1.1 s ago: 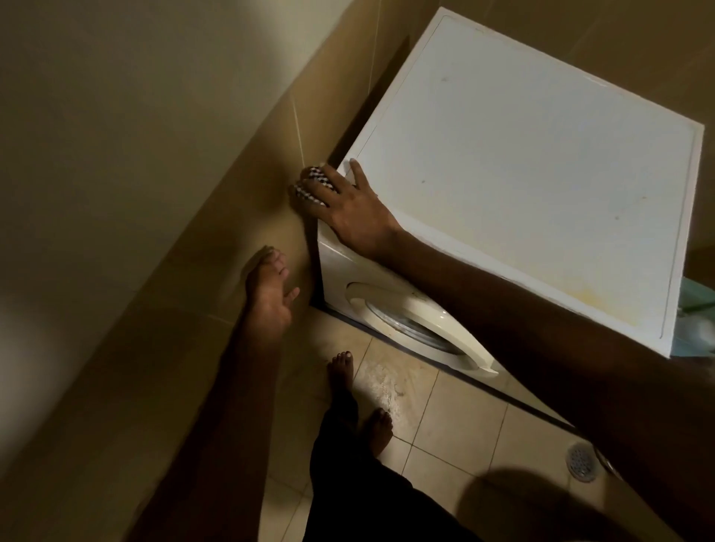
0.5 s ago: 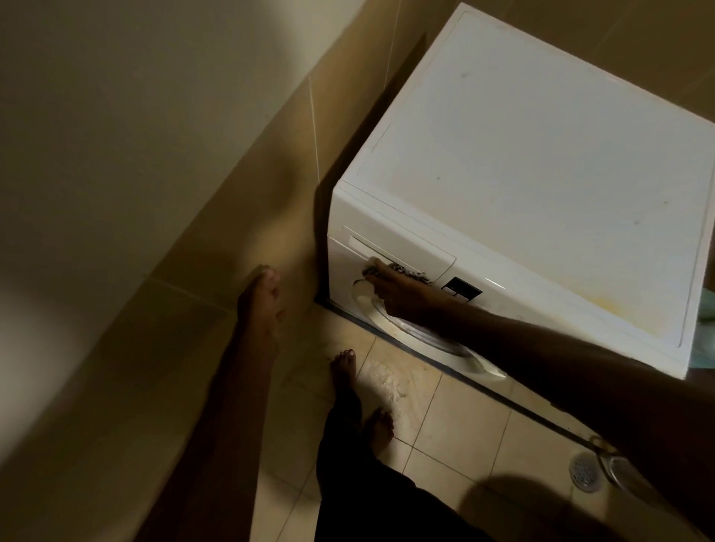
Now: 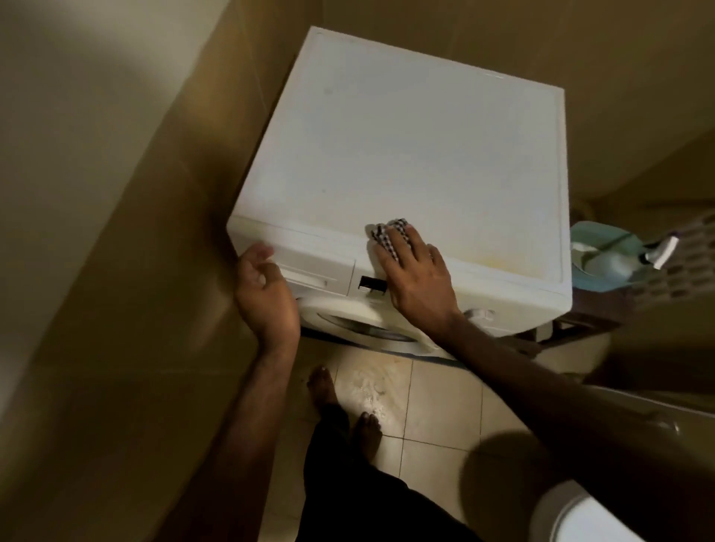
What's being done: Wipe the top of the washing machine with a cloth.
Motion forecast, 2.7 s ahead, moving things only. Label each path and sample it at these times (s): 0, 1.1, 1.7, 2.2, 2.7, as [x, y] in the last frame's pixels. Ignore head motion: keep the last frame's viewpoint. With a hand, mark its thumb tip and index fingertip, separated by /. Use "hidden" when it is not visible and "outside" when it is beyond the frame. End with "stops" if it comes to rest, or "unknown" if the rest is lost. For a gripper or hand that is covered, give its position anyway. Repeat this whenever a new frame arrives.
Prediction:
black and white checkered cloth: [390, 237] [589, 235] [623, 239] [611, 239] [587, 250]
left hand: [274, 265]/[274, 248] [607, 214]/[588, 235] [626, 222]/[618, 227] [608, 227]/[602, 231] [593, 240]/[581, 245]
right hand: [406, 269]/[390, 237] [567, 241]/[635, 213] [646, 250]/[626, 249] [628, 247]/[616, 249] [590, 254]/[587, 265]

